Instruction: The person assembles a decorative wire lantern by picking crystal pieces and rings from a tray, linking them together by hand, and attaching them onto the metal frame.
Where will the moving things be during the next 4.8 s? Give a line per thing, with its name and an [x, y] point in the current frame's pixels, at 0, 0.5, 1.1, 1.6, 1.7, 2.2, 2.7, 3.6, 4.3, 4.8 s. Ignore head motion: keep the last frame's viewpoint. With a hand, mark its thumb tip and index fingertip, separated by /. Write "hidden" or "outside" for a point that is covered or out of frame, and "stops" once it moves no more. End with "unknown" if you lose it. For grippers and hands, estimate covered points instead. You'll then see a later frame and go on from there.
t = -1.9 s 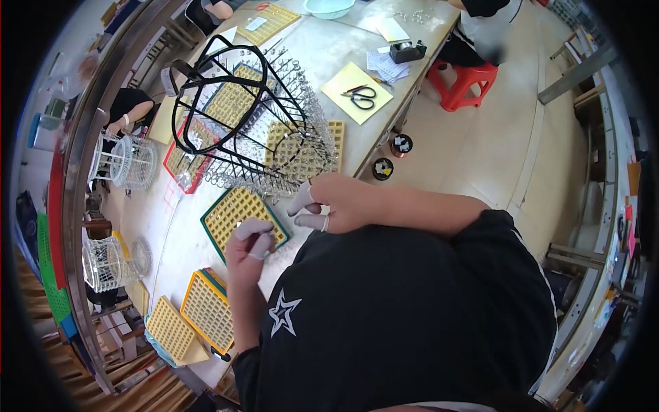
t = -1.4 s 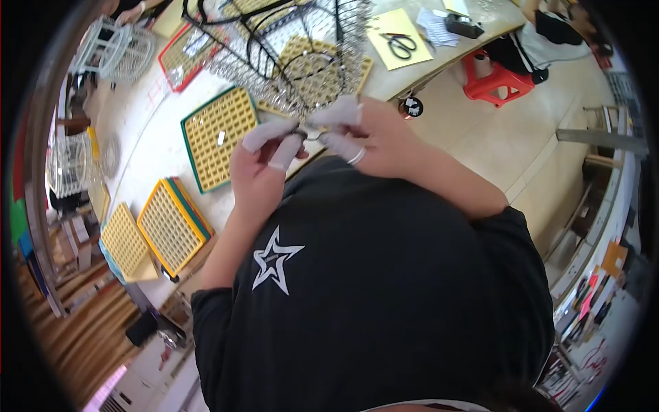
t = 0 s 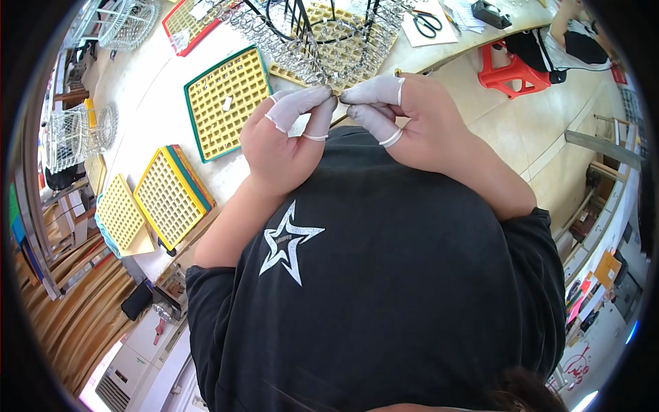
small silver ring piece: hidden hidden hidden hidden hidden hidden [210, 109] [363, 125] [382, 103] [376, 99]
left hand: [328, 104]/[324, 92] [325, 106]/[325, 93] [335, 110]/[333, 91] [327, 107]/[322, 87] [308, 113]/[294, 93] [226, 143]/[223, 143] [207, 113]/[202, 105] [353, 139]/[351, 128] [390, 132]/[381, 108] [376, 108]/[364, 89]
right hand: [357, 116]/[354, 102] [344, 78]/[336, 66] [360, 113]/[348, 101] [366, 113]/[352, 101] [365, 112]/[352, 99] [371, 106]/[358, 92] [399, 85]/[384, 55] [372, 131]/[369, 118] [387, 119]/[386, 104] [408, 114]/[401, 91]

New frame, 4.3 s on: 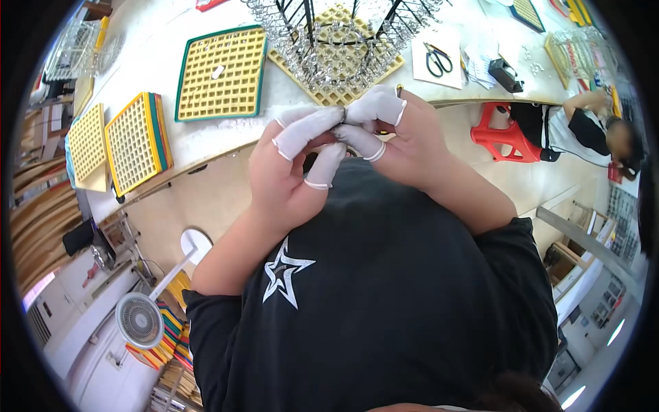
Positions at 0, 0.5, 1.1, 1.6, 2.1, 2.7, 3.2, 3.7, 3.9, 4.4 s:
small silver ring piece: [343, 116] [340, 111] [334, 91] [331, 91] [341, 96] [332, 96] hidden hidden hidden hidden
left hand: [340, 148]/[338, 121] [337, 120]/[331, 96] [332, 101]/[329, 94] [326, 104]/[324, 93] [322, 103]/[324, 83] [331, 105]/[320, 87] [284, 117]/[270, 109] [192, 117]/[190, 114] [197, 113]/[195, 111] [195, 81]/[195, 74]
right hand: [343, 135]/[347, 119] [367, 135]/[366, 110] [367, 116]/[353, 93] [355, 104]/[346, 89] [359, 99]/[352, 91] [363, 114]/[357, 102] [371, 113]/[362, 100] [381, 112]/[373, 92] [375, 117]/[369, 96] [376, 117]/[378, 84]

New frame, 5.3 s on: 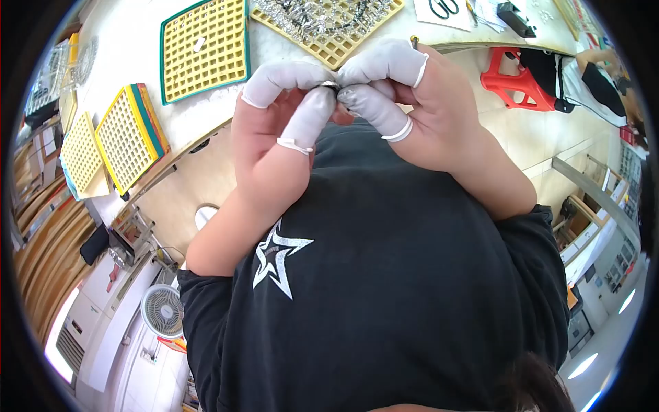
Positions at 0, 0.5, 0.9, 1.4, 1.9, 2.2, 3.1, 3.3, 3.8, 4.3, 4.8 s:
small silver ring piece: [334, 85] [347, 80] [346, 51] [347, 46] [357, 44] [360, 54] hidden hidden hidden hidden hidden
left hand: [318, 97]/[323, 75] [330, 87]/[331, 71] [335, 61]/[334, 48] [338, 53]/[333, 45] [343, 60]/[338, 42] [333, 57]/[338, 35] [366, 66]/[332, 37] [349, 27]/outside outside outside unknown
right hand: [346, 102]/[348, 84] [388, 69]/[368, 43] [394, 69]/[374, 46] [384, 82]/[370, 61] [368, 22]/[359, 1] [379, 40]/[366, 27] [412, 56]/[395, 37] [413, 53]/[397, 34] [424, 37]/[408, 22] outside outside

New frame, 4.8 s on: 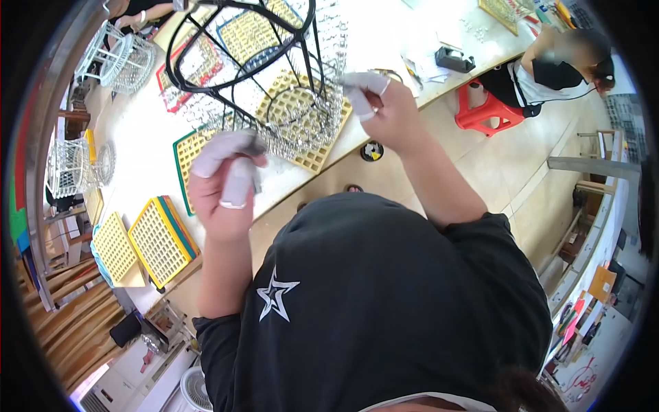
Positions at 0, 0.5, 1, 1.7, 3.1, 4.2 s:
black wire frame with hooks: [266, 72] [262, 51] [270, 55] [254, 65] [262, 104] [262, 104]
small silver ring piece: hidden hidden hidden hidden [201, 156] [219, 167]
left hand: [241, 166]/[242, 139] [281, 70]/[262, 75] [284, 64]/[270, 74] [204, 72]/[191, 75] [198, 159]/[194, 152] [216, 174]/[215, 163]
right hand: [351, 92]/[342, 83] [330, 119]/[332, 104] [346, 93]/[346, 83] [241, 153]/[229, 139] [223, 165]/[214, 147] [219, 181]/[221, 167]

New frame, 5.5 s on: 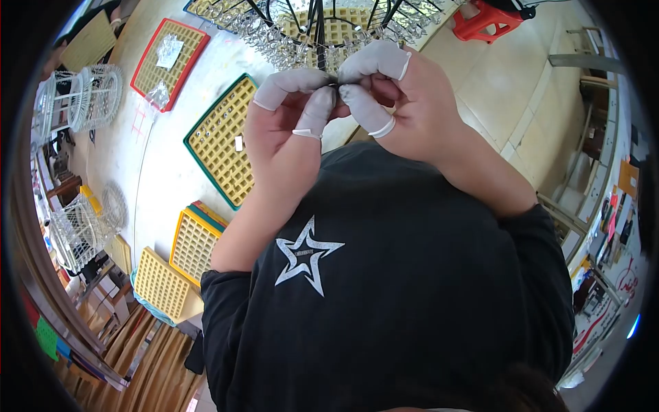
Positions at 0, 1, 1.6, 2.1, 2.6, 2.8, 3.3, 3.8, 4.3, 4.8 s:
small silver ring piece: [336, 84] [327, 59] [321, 61] [319, 57] [332, 59] hidden hidden hidden hidden hidden
small silver ring piece: hidden hidden hidden hidden hidden hidden hidden [225, 91] [339, 128] [344, 118]
left hand: [321, 95]/[321, 77] [318, 68]/[310, 54] [296, 71]/[302, 57] [317, 71]/[318, 61] [322, 73]/[326, 58] [306, 92]/[293, 73] [228, 117]/[224, 115] [230, 92]/[229, 90] [337, 142]/[317, 125] [331, 128]/[325, 114]
right hand: [347, 97]/[346, 77] [351, 80]/[343, 64] [334, 49]/[332, 39] [355, 75]/[333, 59] [361, 80]/[340, 67] [362, 78]/[345, 66] [368, 76]/[353, 59] [377, 70]/[363, 49] [352, 131]/[342, 116] [356, 135]/[356, 117]

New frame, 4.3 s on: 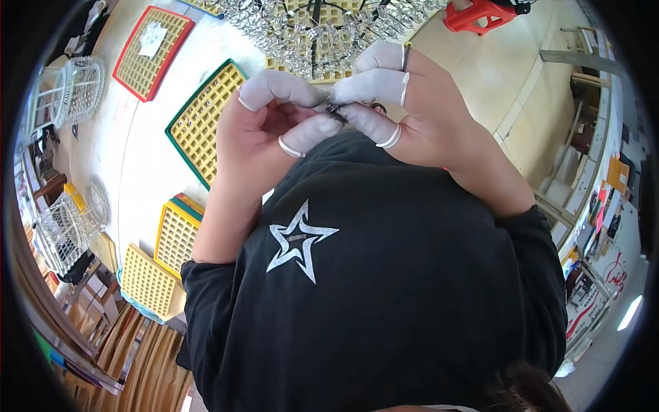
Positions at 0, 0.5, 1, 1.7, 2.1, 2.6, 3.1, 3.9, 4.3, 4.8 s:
small silver ring piece: [334, 109] [338, 99] [330, 83] [331, 51] [333, 54] [334, 60] [335, 61] [337, 60] hidden hidden
left hand: [331, 125]/[308, 106] [324, 110]/[318, 93] [324, 101]/[319, 79] [331, 65]/[318, 50] [330, 67]/[320, 51] [325, 69]/[319, 57] [311, 69]/[313, 55] [328, 71]/[326, 57] [264, 79]/[251, 74] [270, 97]/[236, 82]
right hand: [347, 114]/[337, 96] [352, 118]/[353, 98] [361, 110]/[348, 90] [364, 91]/[358, 71] [363, 87]/[356, 70] [362, 81]/[352, 66] [350, 46]/[347, 39] [358, 86]/[354, 68] [370, 80]/[359, 64] [379, 73]/[368, 50]

